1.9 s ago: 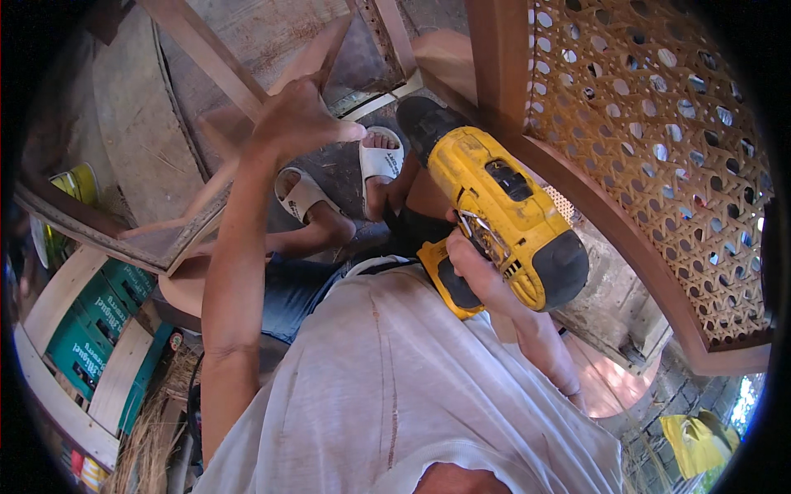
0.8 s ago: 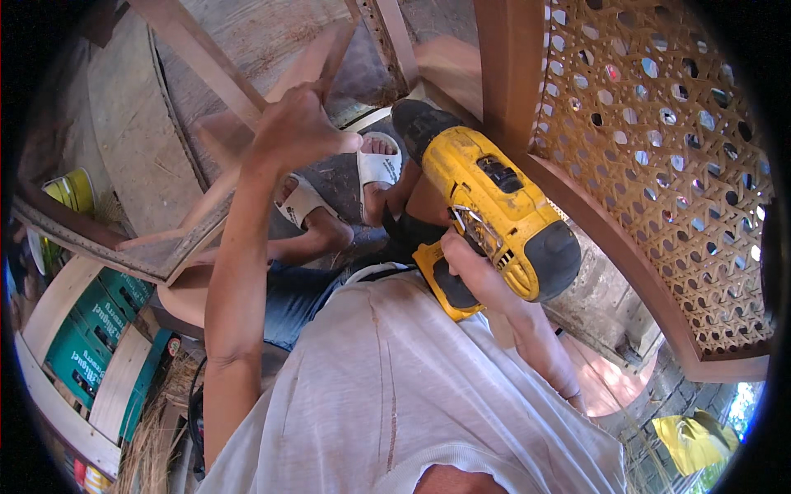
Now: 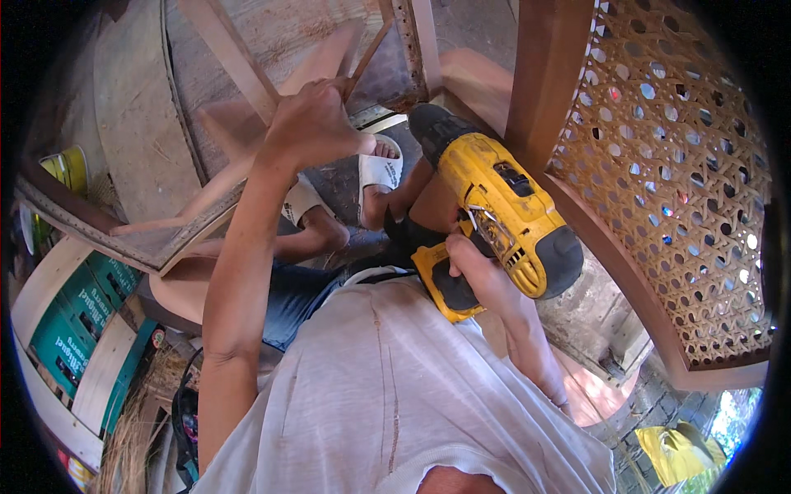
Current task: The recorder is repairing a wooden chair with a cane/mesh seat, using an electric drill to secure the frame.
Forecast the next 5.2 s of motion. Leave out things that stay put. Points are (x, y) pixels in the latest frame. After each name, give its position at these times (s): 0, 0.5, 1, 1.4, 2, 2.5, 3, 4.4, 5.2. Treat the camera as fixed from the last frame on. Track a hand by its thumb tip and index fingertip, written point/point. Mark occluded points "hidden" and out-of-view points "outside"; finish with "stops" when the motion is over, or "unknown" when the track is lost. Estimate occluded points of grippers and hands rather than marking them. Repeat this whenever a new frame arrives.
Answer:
yellow and black cordless drill: (496, 204) (495, 199) (487, 190) (483, 189) (498, 214) (529, 279) (531, 269) (503, 244) (498, 235)
left hand: (367, 142)/(343, 96) (380, 149)/(351, 99) (368, 142)/(351, 100) (362, 140)/(343, 97) (364, 133)/(338, 107) (404, 100)/(362, 58) (334, 124)/(327, 59) (320, 151)/(313, 93) (322, 148)/(312, 93)
right hand: (452, 239)/(455, 220) (454, 237)/(455, 220) (451, 230)/(452, 212) (453, 229)/(453, 217) (465, 256)/(465, 231) (497, 312)/(510, 282) (493, 308)/(503, 277) (479, 281)/(485, 250) (473, 273)/(479, 247)

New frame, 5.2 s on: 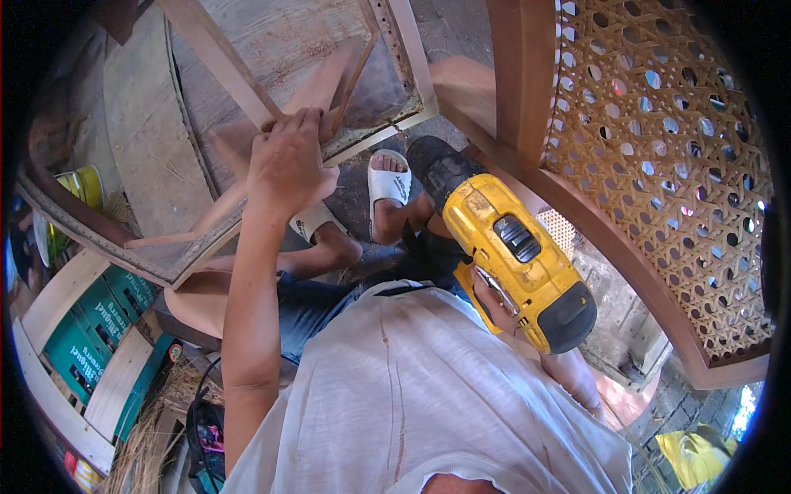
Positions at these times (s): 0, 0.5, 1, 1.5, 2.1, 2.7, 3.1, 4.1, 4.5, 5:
yellow and black cordless drill: (502, 240) (507, 240) (509, 234) (503, 237) (487, 242) (475, 223) (466, 214) (469, 204) (524, 247) (535, 269)
left hand: (326, 164)/(314, 112) (325, 163)/(316, 109) (323, 158)/(328, 104) (319, 163)/(328, 106) (318, 166)/(328, 106) (320, 172)/(328, 102) (322, 170)/(329, 108) (321, 162)/(327, 109) (342, 147)/(330, 102) (344, 154)/(336, 83)
right hand: (479, 280)/(484, 253) (482, 280)/(485, 255) (481, 278)/(487, 251) (482, 251)/(470, 227) (484, 247)/(475, 225) (470, 244)/(472, 206) (459, 248)/(461, 213) (461, 257)/(465, 227) (490, 291)/(497, 261) (501, 306)/(507, 284)

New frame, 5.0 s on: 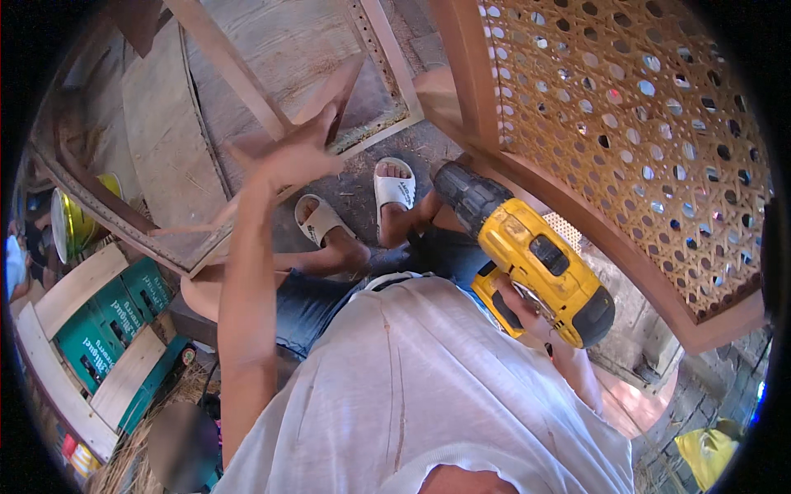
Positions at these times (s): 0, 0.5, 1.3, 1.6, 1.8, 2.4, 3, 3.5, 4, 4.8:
yellow and black cordless drill: (528, 253) (517, 255) (482, 236) (478, 232) (469, 234) (470, 233) (455, 224) (441, 213) (433, 200) (474, 230)
left hand: (347, 155)/(338, 95) (324, 180)/(310, 120) (342, 165)/(335, 112) (342, 167)/(335, 114) (343, 169)/(337, 114) (338, 167)/(336, 118) (337, 172)/(339, 116) (337, 169)/(335, 121) stops
right hand: (497, 293)/(502, 268) (480, 285)/(484, 257) (456, 270)/(463, 243) (452, 263)/(457, 233) (453, 260)/(461, 233) (457, 246)/(457, 228) (453, 221)/(448, 223) (434, 229)/(437, 216) (432, 233)/(437, 210) (457, 268)/(462, 224)

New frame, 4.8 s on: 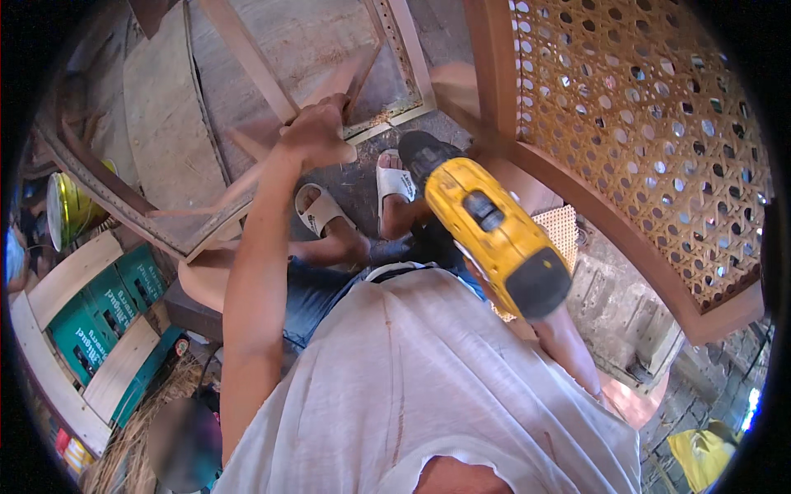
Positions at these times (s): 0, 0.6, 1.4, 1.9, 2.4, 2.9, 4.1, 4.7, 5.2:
yellow and black cordless drill: (483, 220) (533, 261) (498, 244) (472, 228) (471, 226) (473, 224) (480, 228) (473, 223) (473, 225)
left hand: (346, 151)/(340, 110) (374, 119)/(358, 85) (324, 168)/(320, 112) (333, 157)/(334, 109) stops
right hand: (466, 258)/(471, 214) (509, 291)/(516, 265) (508, 247)/(492, 229) (455, 256)/(463, 222) (457, 249)/(464, 222) (447, 255)/(458, 217) (455, 256)/(466, 223) (455, 242)/(458, 217) (467, 217)/(454, 216)

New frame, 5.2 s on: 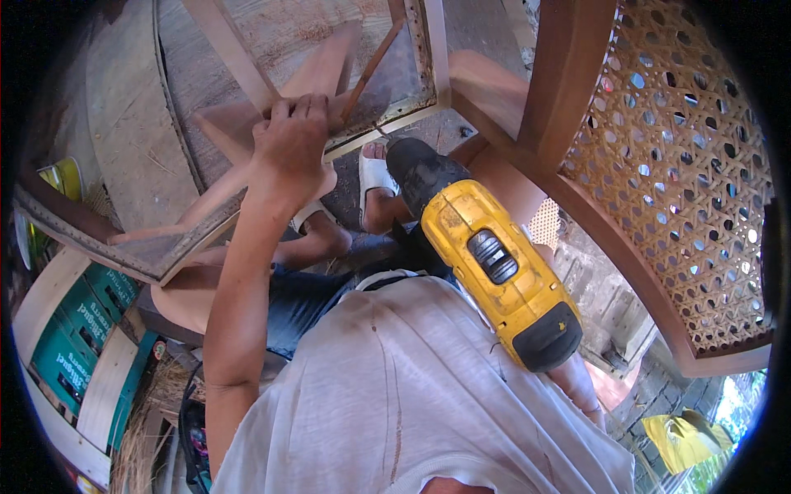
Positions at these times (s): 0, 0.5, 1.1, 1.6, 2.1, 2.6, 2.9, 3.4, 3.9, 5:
yellow and black cordless drill: (484, 249) (457, 256) (497, 242) (497, 236) (495, 228) (470, 225) (458, 221) (443, 210) (431, 192) (524, 264)
left hand: (319, 159)/(320, 105) (317, 161)/(318, 106) (316, 153)/(315, 103) (316, 153)/(318, 104) (317, 156)/(318, 105) (316, 158)/(317, 107) (316, 159)/(317, 109) (315, 155)/(316, 107) (311, 153)/(317, 106) (332, 132)/(329, 83)
right hand: (480, 241)/(463, 236) (461, 262)/(462, 243) (476, 270)/(474, 232) (474, 259)/(471, 224) (490, 251)/(477, 221) (461, 246)/(465, 222) (456, 248)/(464, 215) (446, 249)/(455, 210) (443, 238)/(443, 196) (498, 299)/(510, 267)

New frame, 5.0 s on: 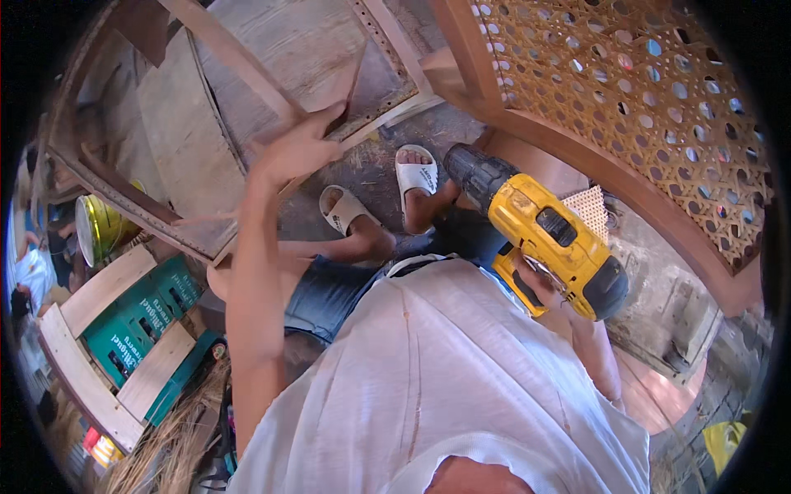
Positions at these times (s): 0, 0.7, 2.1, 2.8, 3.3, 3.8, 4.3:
yellow and black cordless drill: (538, 232) (479, 223) (519, 225) (528, 224) (489, 192) (483, 201) (473, 195)
wooden chair with woven cane backrest: (433, 96) (439, 93) (438, 90) (431, 76) (424, 61) (439, 82) (442, 83)
left hand: (348, 135)/(344, 99) (317, 178)/(293, 130) (290, 194)/(271, 155) (278, 189)/(266, 151) (269, 180)/(257, 143) (282, 194)/(269, 154) (284, 197)/(271, 153)
right hand: (517, 271)/(523, 235) (468, 243)/(470, 211) (475, 268)/(471, 231) (487, 260)/(482, 228) (474, 228)/(467, 197) (467, 226)/(462, 198) (455, 229)/(452, 191)

